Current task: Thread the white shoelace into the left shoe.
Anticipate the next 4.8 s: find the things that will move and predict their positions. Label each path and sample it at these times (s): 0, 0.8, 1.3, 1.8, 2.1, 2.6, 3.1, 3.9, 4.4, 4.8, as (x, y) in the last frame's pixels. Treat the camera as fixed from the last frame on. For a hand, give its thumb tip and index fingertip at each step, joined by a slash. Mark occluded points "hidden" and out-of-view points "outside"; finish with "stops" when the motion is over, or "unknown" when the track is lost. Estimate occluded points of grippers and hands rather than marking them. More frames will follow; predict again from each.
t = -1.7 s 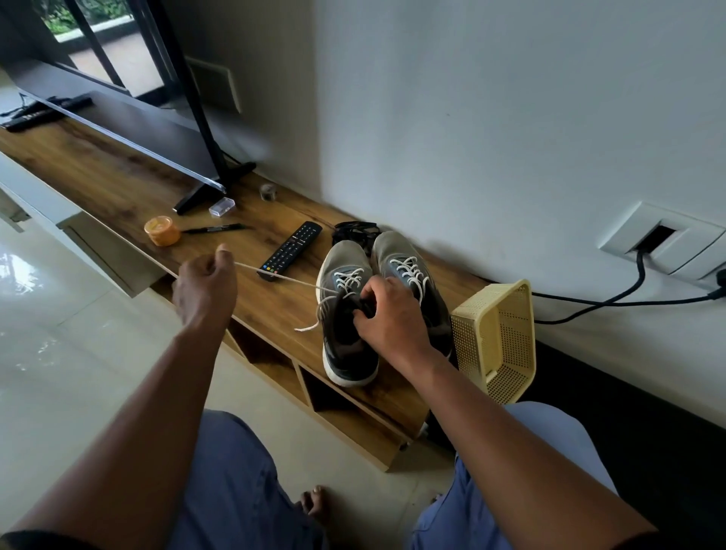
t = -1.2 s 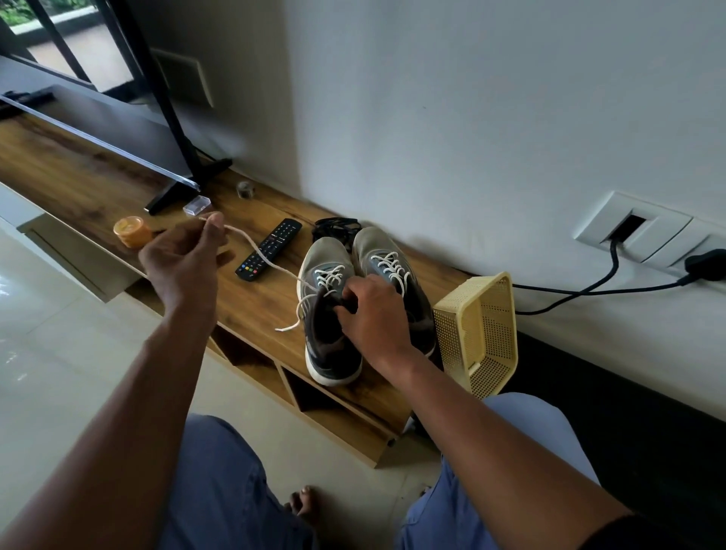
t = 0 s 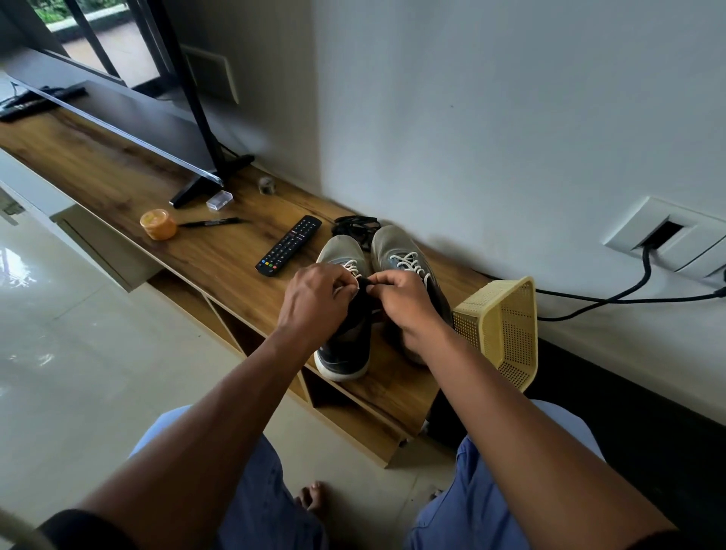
left hand: (351, 285)/(355, 285) (355, 280)/(355, 279) (349, 276)/(349, 281) (353, 278)/(354, 281) (351, 275)/(349, 277) (355, 278)/(355, 283) (348, 279)/(349, 283) (349, 287)/(351, 272) stops

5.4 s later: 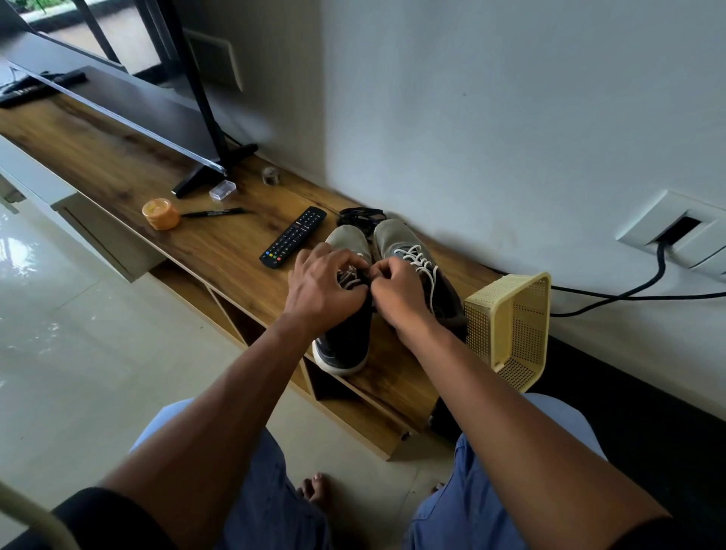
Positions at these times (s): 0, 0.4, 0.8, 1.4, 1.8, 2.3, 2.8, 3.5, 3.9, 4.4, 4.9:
grey sneaker (left shoe): (352, 314) (349, 310) (352, 309) (349, 299) (347, 298) (348, 301) (345, 301) (345, 295) (346, 295) (349, 299) (352, 299)
white shoelace: (351, 273) (355, 270) (366, 270) (344, 259) (344, 259) (344, 259) (344, 259) (344, 259) (344, 259) (350, 260) (351, 260)
left hand: (363, 286)/(366, 268) (367, 295)/(361, 272) (371, 294)/(365, 268) (346, 293)/(331, 272) (327, 286)/(321, 276) (344, 297)/(333, 267) (342, 312)/(338, 254) (335, 280)/(332, 262) (341, 267)/(334, 265) (343, 290)/(324, 279) (317, 227)/(306, 239)
right hand: (373, 276)/(367, 275) (410, 241)/(402, 243) (466, 218)/(458, 215) (353, 283)/(362, 259) (368, 290)/(370, 289) (360, 300)/(353, 275) (356, 279)/(352, 278) (355, 278)/(364, 270) (359, 271)/(360, 264) (355, 280)/(369, 265) (374, 237)/(375, 237)

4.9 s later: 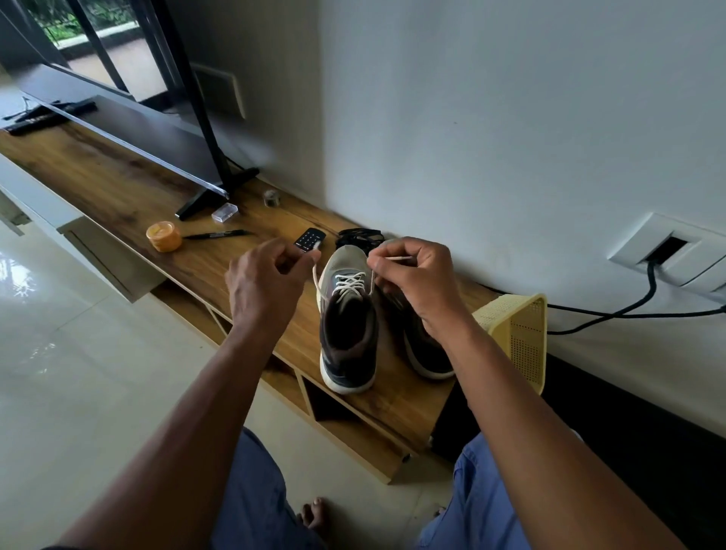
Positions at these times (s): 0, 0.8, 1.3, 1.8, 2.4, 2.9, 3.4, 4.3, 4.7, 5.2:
left hand: (316, 250)/(306, 262) (332, 305)/(324, 306) (348, 250)/(348, 246) (342, 252)/(346, 251) (351, 273)/(351, 261) (373, 313)/(367, 272) (369, 316)/(361, 269) (351, 300)/(347, 277) (338, 309)/(342, 292) (339, 301)/(347, 291)
right hand: (371, 260)/(372, 259) (364, 251)/(356, 253) (362, 246)/(359, 244) (350, 251)/(350, 240) (350, 250)/(345, 248) (352, 241)/(345, 238) (363, 231)/(357, 229) (352, 241)/(345, 241) (354, 297)/(347, 301) (344, 314)/(343, 312)

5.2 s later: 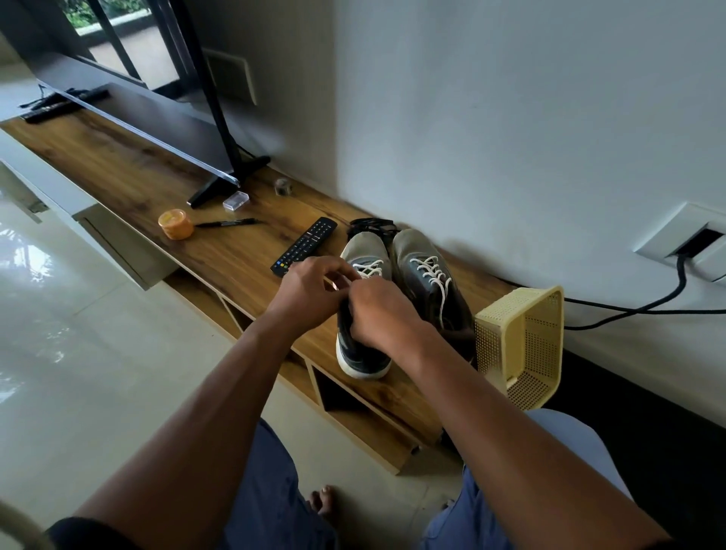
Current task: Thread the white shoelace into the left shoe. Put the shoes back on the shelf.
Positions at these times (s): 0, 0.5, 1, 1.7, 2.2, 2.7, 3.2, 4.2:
grey sneaker (left shoe): (361, 304) (361, 304) (366, 307) (365, 304) (367, 304) (376, 308) (369, 301) (419, 270)
grey sneaker (right shoe): (433, 291) (433, 291) (433, 291) (433, 291) (433, 291) (431, 287) (431, 290) (500, 265)
left hand: (351, 292)/(358, 281) (357, 306)/(353, 279) (350, 292)/(351, 282) (355, 294)/(345, 272) (360, 297)/(352, 269) (360, 286)/(366, 283) (386, 347)/(376, 329) (433, 329)/(418, 327)
right hand: (355, 304)/(354, 303) (389, 285)/(383, 279) (385, 297)/(384, 275) (391, 288)/(385, 270) (380, 300)/(389, 292) (434, 321)/(425, 314) (422, 328)/(414, 322) (466, 330)/(455, 316)

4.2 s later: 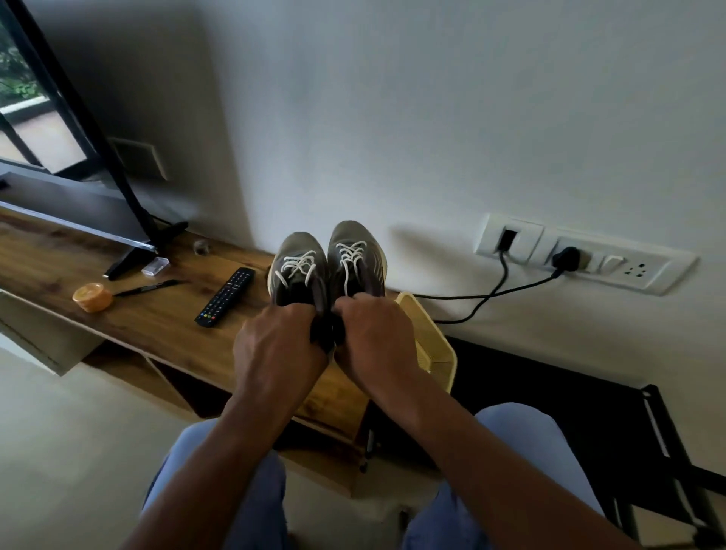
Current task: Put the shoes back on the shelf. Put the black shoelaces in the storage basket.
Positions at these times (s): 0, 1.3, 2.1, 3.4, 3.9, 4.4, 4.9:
grey sneaker (left shoe): (301, 289) (512, 394) (502, 383) stops
grey sneaker (right shoe): (357, 276) (566, 403) (561, 388) stops
yellow plastic basket: (429, 344) (429, 344) (429, 344) (422, 334) (358, 312) (332, 317) (332, 318)
left hand: (322, 332)/(311, 333) (532, 442)/(533, 444) (528, 439)/(519, 426) (378, 332)/(373, 335) (335, 339)/(318, 318) (336, 351)/(315, 340) (296, 324)/(291, 318)
right hand: (346, 327)/(338, 319) (548, 450)/(553, 436) (543, 414)/(540, 402) (430, 369)/(418, 369) (385, 329)/(376, 331) (375, 330)/(363, 337) (347, 317)/(337, 307)

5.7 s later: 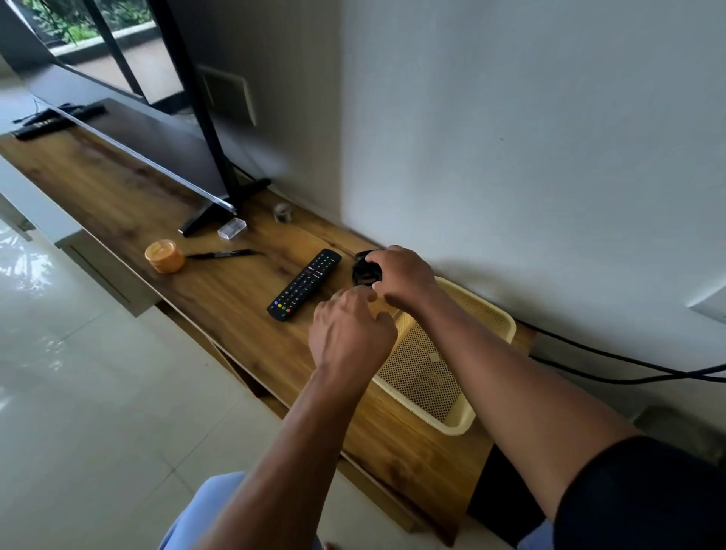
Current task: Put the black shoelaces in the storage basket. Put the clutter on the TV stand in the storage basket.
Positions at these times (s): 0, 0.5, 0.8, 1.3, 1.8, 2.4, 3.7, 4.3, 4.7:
bundle of black shoelaces: (366, 269) (362, 275) (374, 258) (415, 288) (425, 314) (431, 325) (430, 319) (427, 324) hidden
left hand: (380, 311)/(372, 288) (375, 307)/(377, 297) (381, 305)/(346, 266) (416, 313)/(398, 270) (417, 333)/(428, 290) (422, 341)/(436, 340) (417, 310)/(429, 307) (287, 295)/(289, 288) (220, 286)/(201, 255)
right hand: (376, 284)/(367, 257) (381, 282)/(373, 279) (398, 265)/(385, 259) (434, 292)/(435, 276) (437, 330)/(425, 320) (432, 335)/(427, 323) (433, 320)/(433, 306) (297, 297)/(301, 295) (251, 271)/(247, 257)

